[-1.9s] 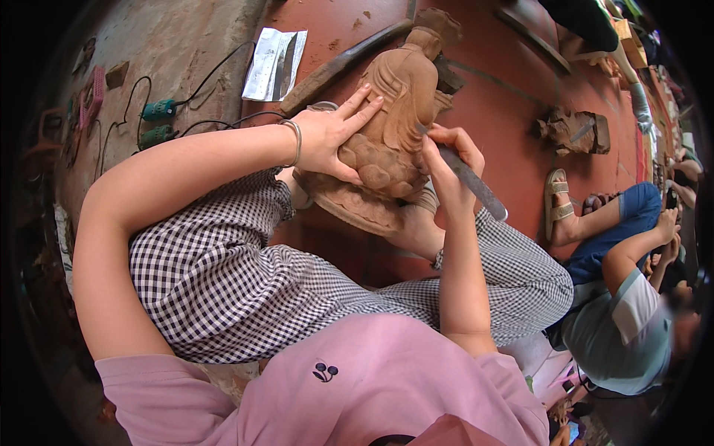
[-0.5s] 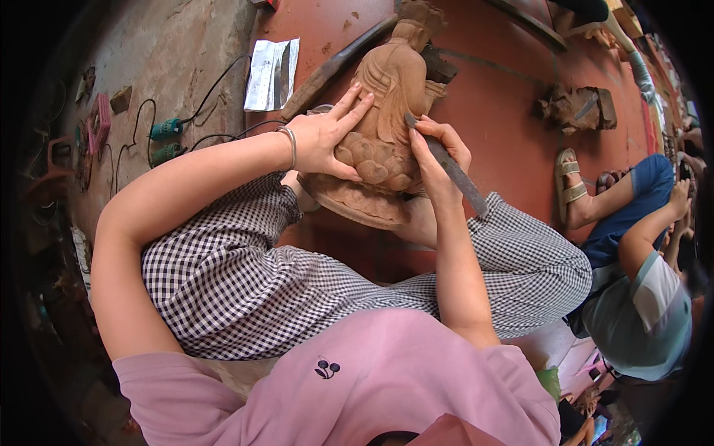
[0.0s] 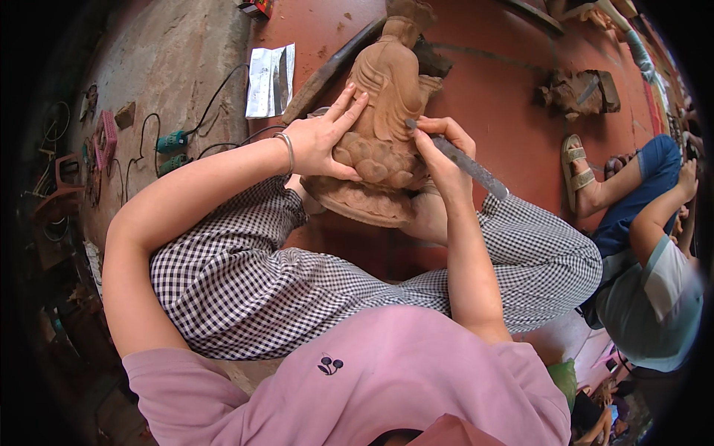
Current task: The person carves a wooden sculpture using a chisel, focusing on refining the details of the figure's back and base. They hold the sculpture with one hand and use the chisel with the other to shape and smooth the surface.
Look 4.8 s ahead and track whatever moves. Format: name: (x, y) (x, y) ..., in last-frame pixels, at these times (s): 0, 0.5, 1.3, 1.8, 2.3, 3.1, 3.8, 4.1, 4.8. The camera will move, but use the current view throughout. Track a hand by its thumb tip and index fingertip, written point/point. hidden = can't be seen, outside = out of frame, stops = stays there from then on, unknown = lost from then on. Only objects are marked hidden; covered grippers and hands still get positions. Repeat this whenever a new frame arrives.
flat metal chisel blade: (460, 159) (468, 159) (443, 158) (434, 169) (443, 164) (422, 178) (422, 173) (427, 168) (433, 171)

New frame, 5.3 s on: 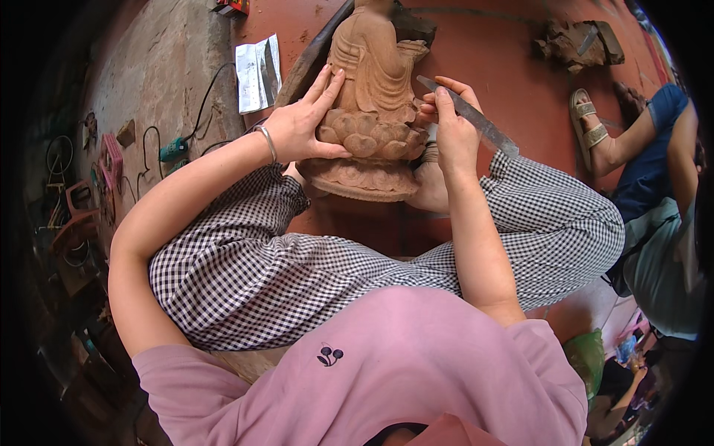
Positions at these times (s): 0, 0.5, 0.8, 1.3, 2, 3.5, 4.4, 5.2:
flat metal chisel blade: (469, 114) (459, 117) (447, 124) (435, 132) (444, 135) (468, 85) (465, 84) (466, 79)
left hand: (343, 156)/(340, 70) (347, 184)/(378, 124) (337, 198)/(394, 149) (343, 186)/(395, 151) (345, 190)/(394, 156) (340, 194)/(379, 167) stops
right hand: (437, 88)/(434, 81) (423, 95)/(425, 89) (420, 100)/(421, 94) (411, 103)/(413, 99) (415, 106)/(415, 102) (420, 89)/(419, 91) stops

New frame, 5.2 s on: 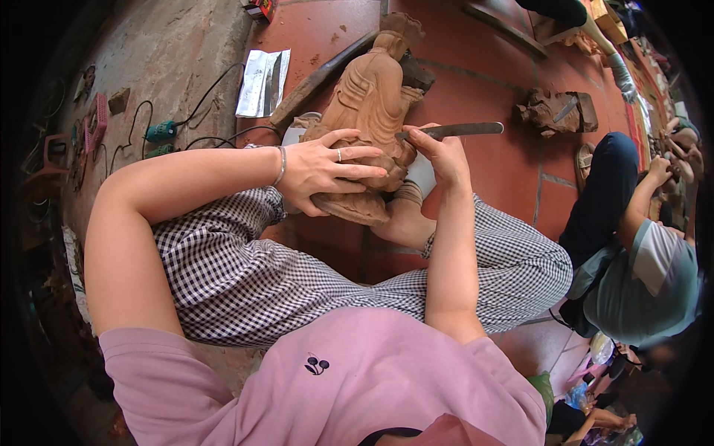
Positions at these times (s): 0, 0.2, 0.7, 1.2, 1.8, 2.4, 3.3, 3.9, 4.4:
flat metal chisel blade: (450, 130) (439, 133) (450, 132) (443, 136) (438, 141) (438, 142) (443, 136) (456, 138) (444, 137)

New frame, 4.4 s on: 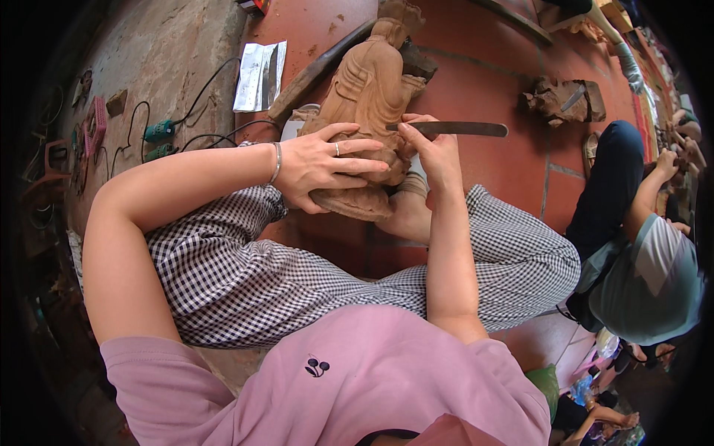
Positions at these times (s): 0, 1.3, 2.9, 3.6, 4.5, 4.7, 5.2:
flat metal chisel blade: (448, 127) (452, 126) (436, 123) (431, 117) (425, 138) stops
left hand: (316, 209)/(359, 187) (315, 208)/(358, 187) (303, 206)/(349, 182) stops
right hand: (405, 124)/(404, 121) (404, 120)/(404, 122) (394, 122)/(395, 124) (388, 112)/(387, 119) (399, 112)/(393, 118) stops

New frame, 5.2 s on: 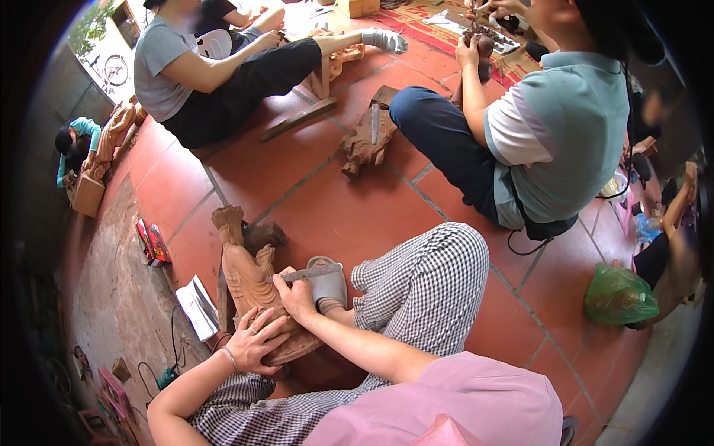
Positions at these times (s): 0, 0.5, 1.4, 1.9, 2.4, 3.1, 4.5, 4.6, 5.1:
flat metal chisel blade: (303, 273) (310, 277) (307, 281) (306, 279) (307, 276) (309, 269) (323, 251) (316, 256) (309, 261)
left hand: (277, 368)/(286, 338) (280, 371)/(296, 344) (283, 369)/(306, 354) (283, 368)/(306, 352) stops
right hand: (275, 275)/(279, 280) (278, 279)/(281, 283) (275, 281)/(279, 284) (274, 280)/(279, 283) (275, 277)/(280, 280) (278, 273)/(283, 276) (288, 262)/(291, 263) (286, 268)/(289, 267) (278, 278)/(282, 279)

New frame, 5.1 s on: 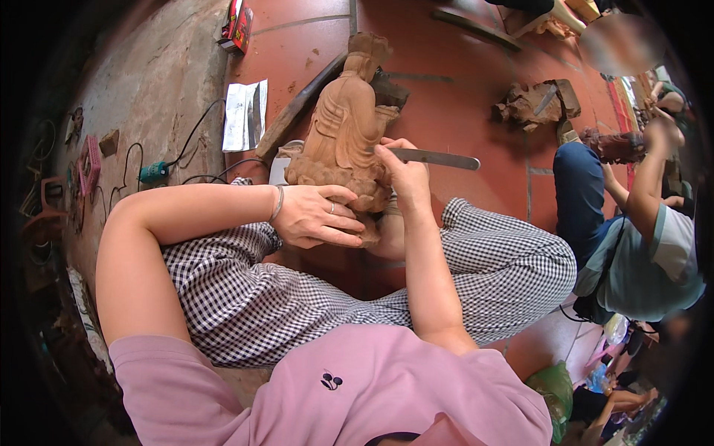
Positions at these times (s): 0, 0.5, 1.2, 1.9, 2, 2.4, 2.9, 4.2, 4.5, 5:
wooden Buddha statue on lotus base: (347, 139) (346, 139) (346, 139) (351, 139) (350, 136) (377, 134) (344, 140) (350, 139) (352, 137) (347, 149)
flat metal chisel blade: (427, 156) (433, 154) (429, 155) (417, 154) (417, 152) (422, 152) (425, 153) (397, 136) (392, 135) (433, 156)
left hand: (319, 240)/(361, 244) (320, 239)/(361, 244) (319, 239)/(361, 244) (315, 238)/(354, 242) (314, 238)/(354, 241) (391, 214)/(412, 207) outside (309, 230)/(344, 241) (308, 231)/(345, 242) (307, 235)/(349, 244)
right hand: (381, 146)/(382, 149) (384, 146)/(384, 148) (385, 145)/(384, 146) (373, 144)/(376, 144) (375, 143)/(377, 145) (383, 138)/(383, 146) (381, 137)/(383, 144) (361, 131)/(366, 133) (357, 129)/(363, 132) (393, 132)/(394, 138)

